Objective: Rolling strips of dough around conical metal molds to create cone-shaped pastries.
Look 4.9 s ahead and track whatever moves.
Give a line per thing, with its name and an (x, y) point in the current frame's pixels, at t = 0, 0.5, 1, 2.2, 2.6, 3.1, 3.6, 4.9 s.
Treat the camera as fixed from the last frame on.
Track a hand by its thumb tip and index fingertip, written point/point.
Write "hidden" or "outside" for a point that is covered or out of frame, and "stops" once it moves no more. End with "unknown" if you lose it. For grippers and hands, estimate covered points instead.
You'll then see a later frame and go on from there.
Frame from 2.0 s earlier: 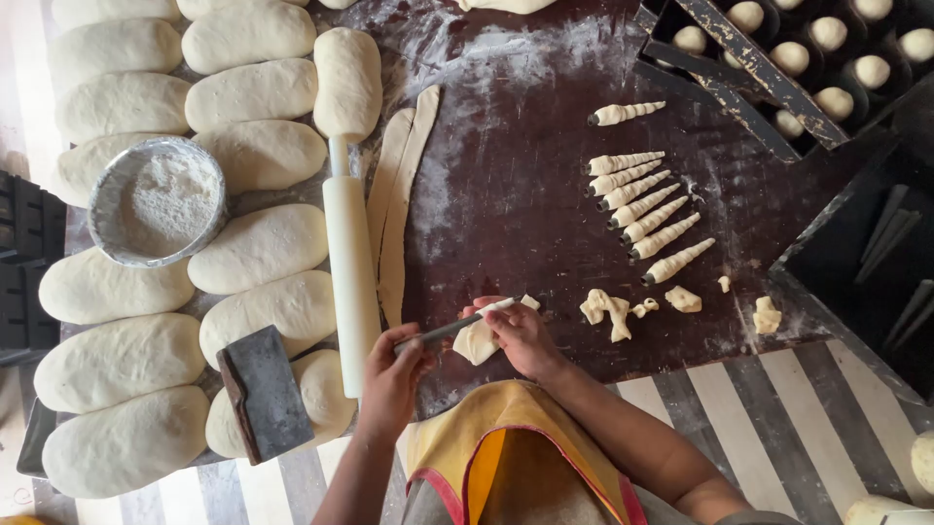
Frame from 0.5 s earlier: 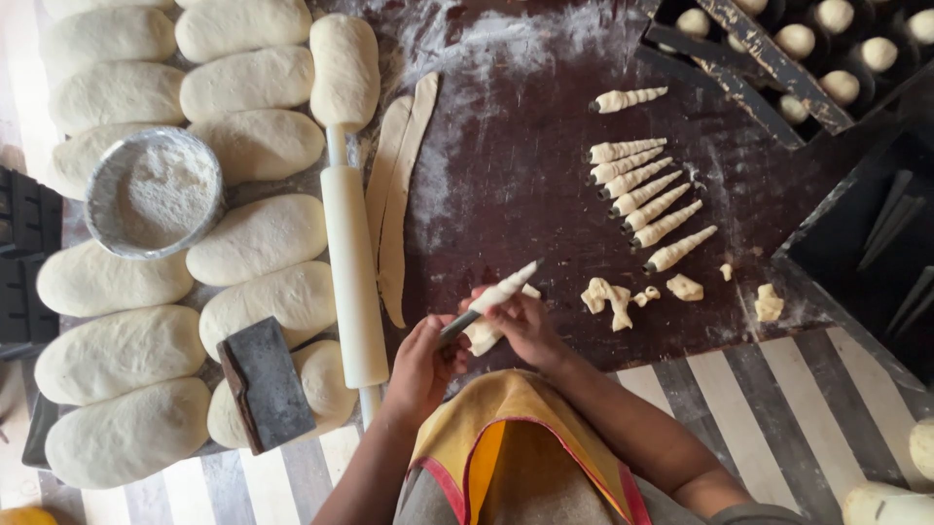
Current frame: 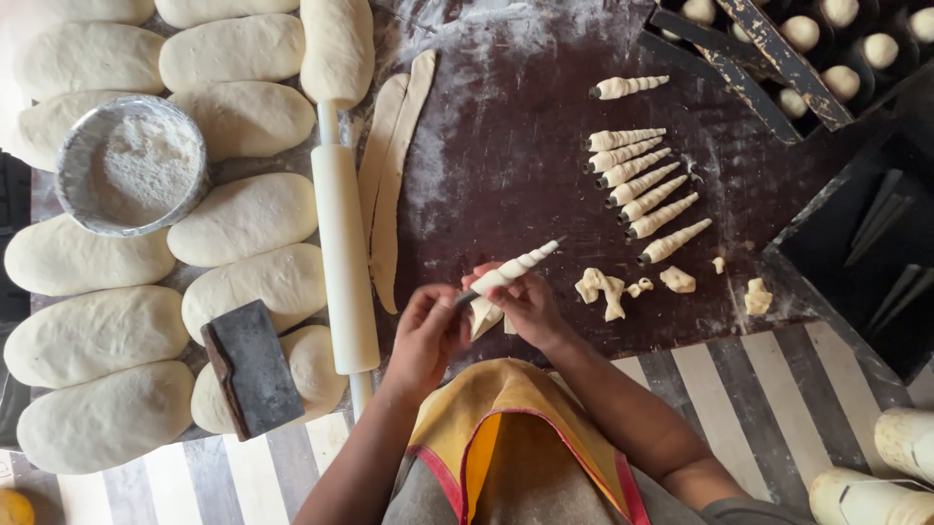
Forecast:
metal cone mold wrapped in dough: (506, 271) (502, 282) (504, 284) (500, 275) (496, 272) (490, 269) (490, 269) (500, 252)
left hand: (444, 296)/(453, 297) (434, 297)/(445, 297) (436, 300)/(444, 304) (435, 302)/(446, 305) (450, 311)/(445, 308) (441, 309)/(436, 309) (444, 311)/(437, 309) (502, 267)/(487, 248)
right hand: (494, 292)/(480, 270) (481, 300)/(470, 279) (476, 304)/(465, 284) (469, 304)/(459, 282) (467, 309)/(454, 285) (467, 310)/(454, 289) (466, 314)/(458, 302) (482, 293)/(473, 299)

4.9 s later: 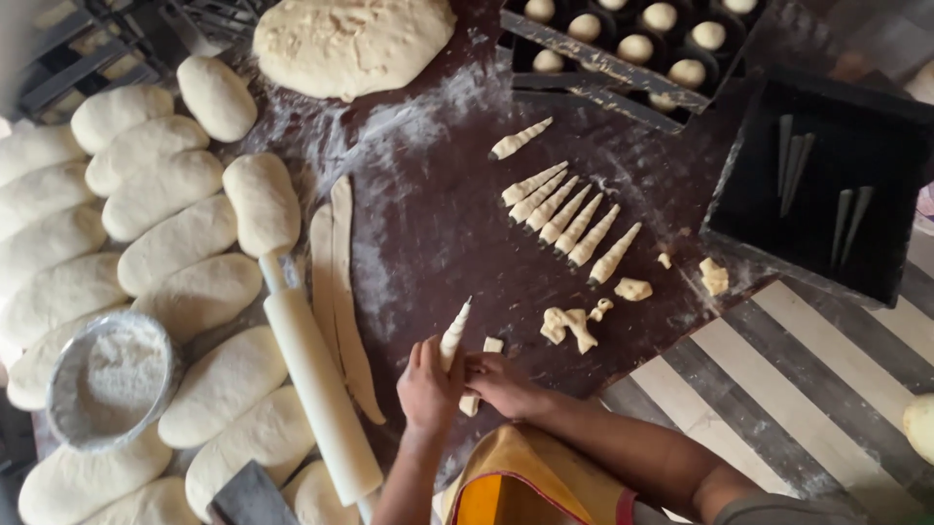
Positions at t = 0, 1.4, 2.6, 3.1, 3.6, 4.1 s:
metal cone mold wrapped in dough: (454, 335) (569, 114) (513, 185) stops
metal cone mold: hidden (802, 142) (425, 396) (409, 401) (448, 354) (449, 382)
folded dough strip: hidden hidden (488, 369) (475, 365) (472, 397) (472, 379)
left hand: (459, 349)/(441, 336) (537, 150)/(534, 131) (446, 427)/(434, 415) (425, 425)/(420, 418) (455, 390)/(449, 388) (427, 413)/(425, 400)
right hand: (458, 375)/(454, 382) (776, 179)/(795, 162) (510, 344)/(508, 340) (479, 323)/(473, 322) (466, 363)/(448, 347) (468, 358)/(460, 352)

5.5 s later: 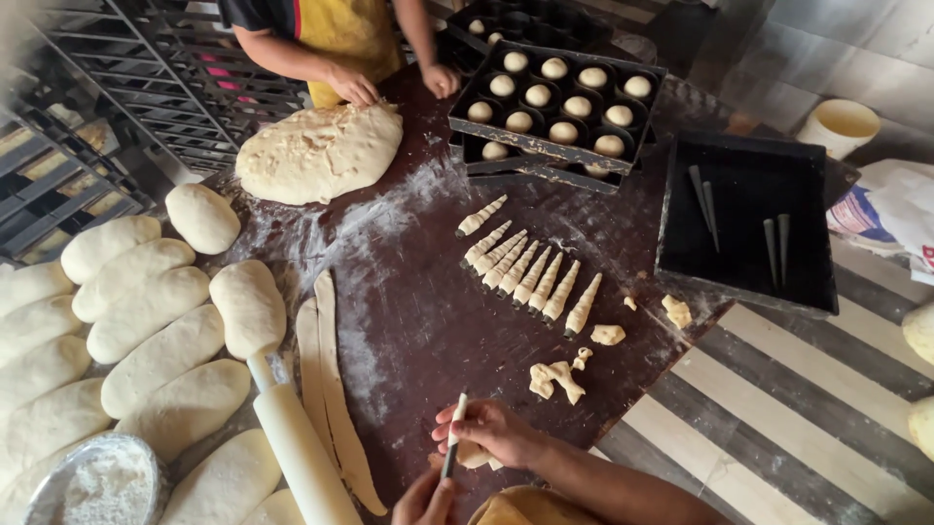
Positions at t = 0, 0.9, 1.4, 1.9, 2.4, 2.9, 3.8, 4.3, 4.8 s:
metal cone mold: (455, 435) (459, 422) (468, 410) (473, 407) (473, 401) (470, 397) (464, 389) stops
folded dough strip: (468, 442) (463, 425) (469, 408) (476, 403) (475, 397) (471, 394) (464, 389) stops
left hand: (449, 483)/(446, 470) (441, 472)/(436, 467) (436, 461)/(435, 456) (430, 448)/(439, 447) (434, 451)/(439, 448) (438, 449)/(436, 449) (446, 451)/(442, 450) (435, 449)/(439, 449) (441, 446)/(435, 449)

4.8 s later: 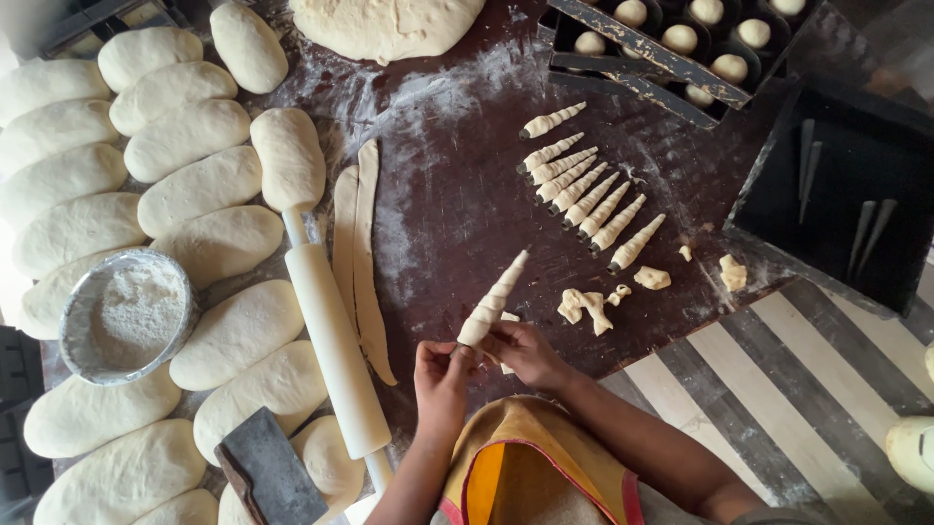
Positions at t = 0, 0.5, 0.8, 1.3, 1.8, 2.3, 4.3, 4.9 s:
metal cone mold: (490, 302) (495, 299) (516, 305) (533, 283) (649, 239) (676, 175) (695, 164) (695, 164)
metal cone mold: (810, 179) (810, 179) (810, 179) (810, 179) (810, 179) (810, 179) hidden (479, 315)
folded dough strip: (490, 302) (495, 299) (516, 305) (533, 283) (649, 239) (676, 175) (695, 164) (695, 164)
left hand: (464, 348)/(457, 349) (456, 346)/(454, 346) (479, 357)/(471, 347) (523, 317)/(509, 301) (624, 283)/(605, 258) (650, 209)/(642, 191) (597, 319)/(590, 309) (489, 351)/(478, 351)
right hand: (481, 343)/(471, 342) (481, 344)/(468, 341) (493, 339)/(480, 333) (514, 343)/(509, 334) (601, 304)/(593, 301) (700, 239)/(715, 215) (687, 263)/(680, 250) (513, 237)/(504, 232)

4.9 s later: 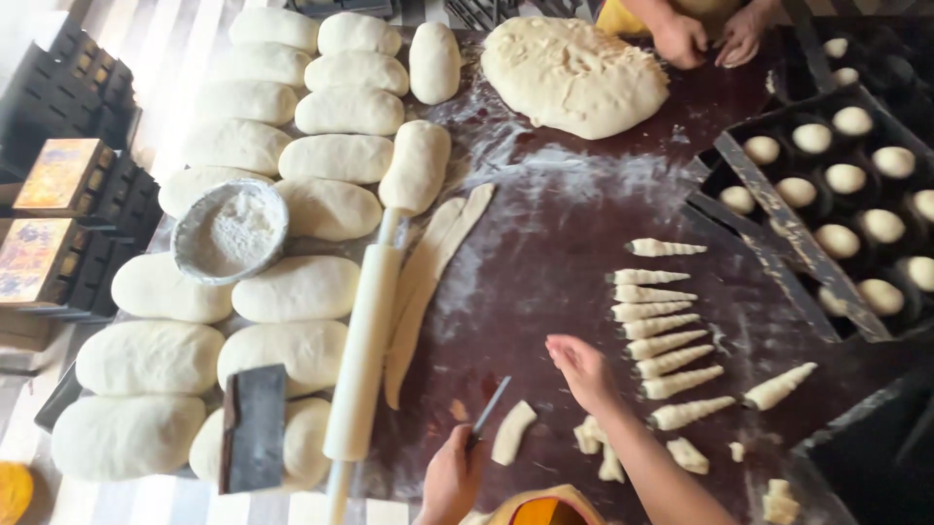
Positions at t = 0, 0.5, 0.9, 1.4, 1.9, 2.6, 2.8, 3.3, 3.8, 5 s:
metal cone mold: (487, 411) (383, 382) (390, 417) (357, 352) (418, 374) (434, 405) (428, 409) (433, 402) (439, 407) (452, 397)
long dough strip: (425, 284) (425, 284) (430, 285) (408, 426) (418, 419) (425, 431) (426, 436) (435, 413) (441, 412) (453, 402)
left hand: (482, 444)/(473, 437) (394, 408)/(387, 398) (404, 432)/(398, 427) (372, 383)/(370, 379) (423, 406)/(423, 395) (405, 424)/(411, 410) (408, 425)/(415, 414) (408, 431)/(425, 429) (409, 438)/(427, 433) (418, 434)/(415, 431)
right hand: (555, 350)/(549, 340) (489, 209)/(501, 200) (491, 193)/(500, 189) (469, 365)/(453, 358) (429, 415)/(437, 374) (465, 397)/(458, 382) (481, 395)/(465, 387) (472, 385)/(464, 364) (472, 391)/(460, 382) (456, 402)/(444, 388)

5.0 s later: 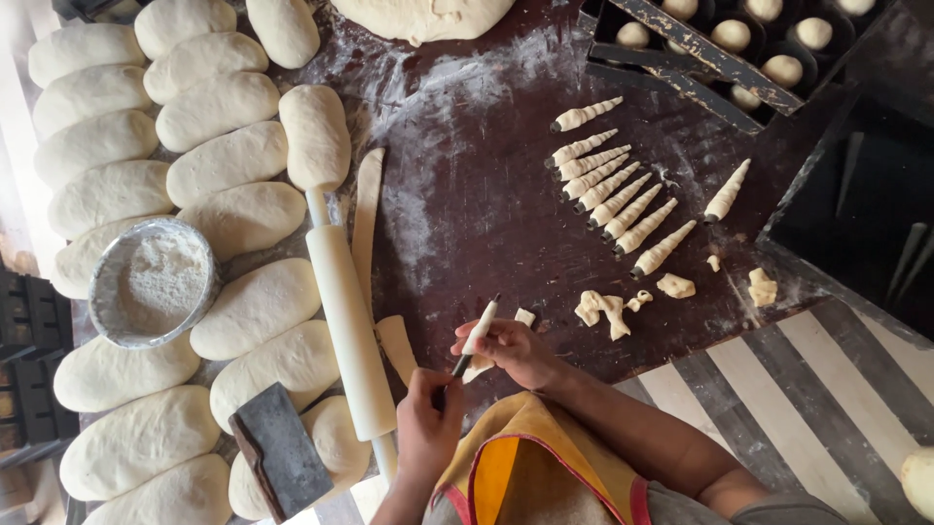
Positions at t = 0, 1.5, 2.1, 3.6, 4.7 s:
metal cone mold: (476, 337) (483, 331) (498, 322) (500, 330) (491, 322)
long dough strip: (474, 343) (488, 326) (500, 320) (500, 330) (488, 324)
left hand: (456, 384)/(451, 383) (440, 363)/(447, 359) (443, 357)/(452, 355) (443, 359)/(449, 352) (446, 361)/(448, 362)
right hand: (477, 342)/(460, 335) (477, 348)/(463, 336) (481, 348)/(468, 330) (475, 356)/(465, 336) (469, 364)/(458, 341)

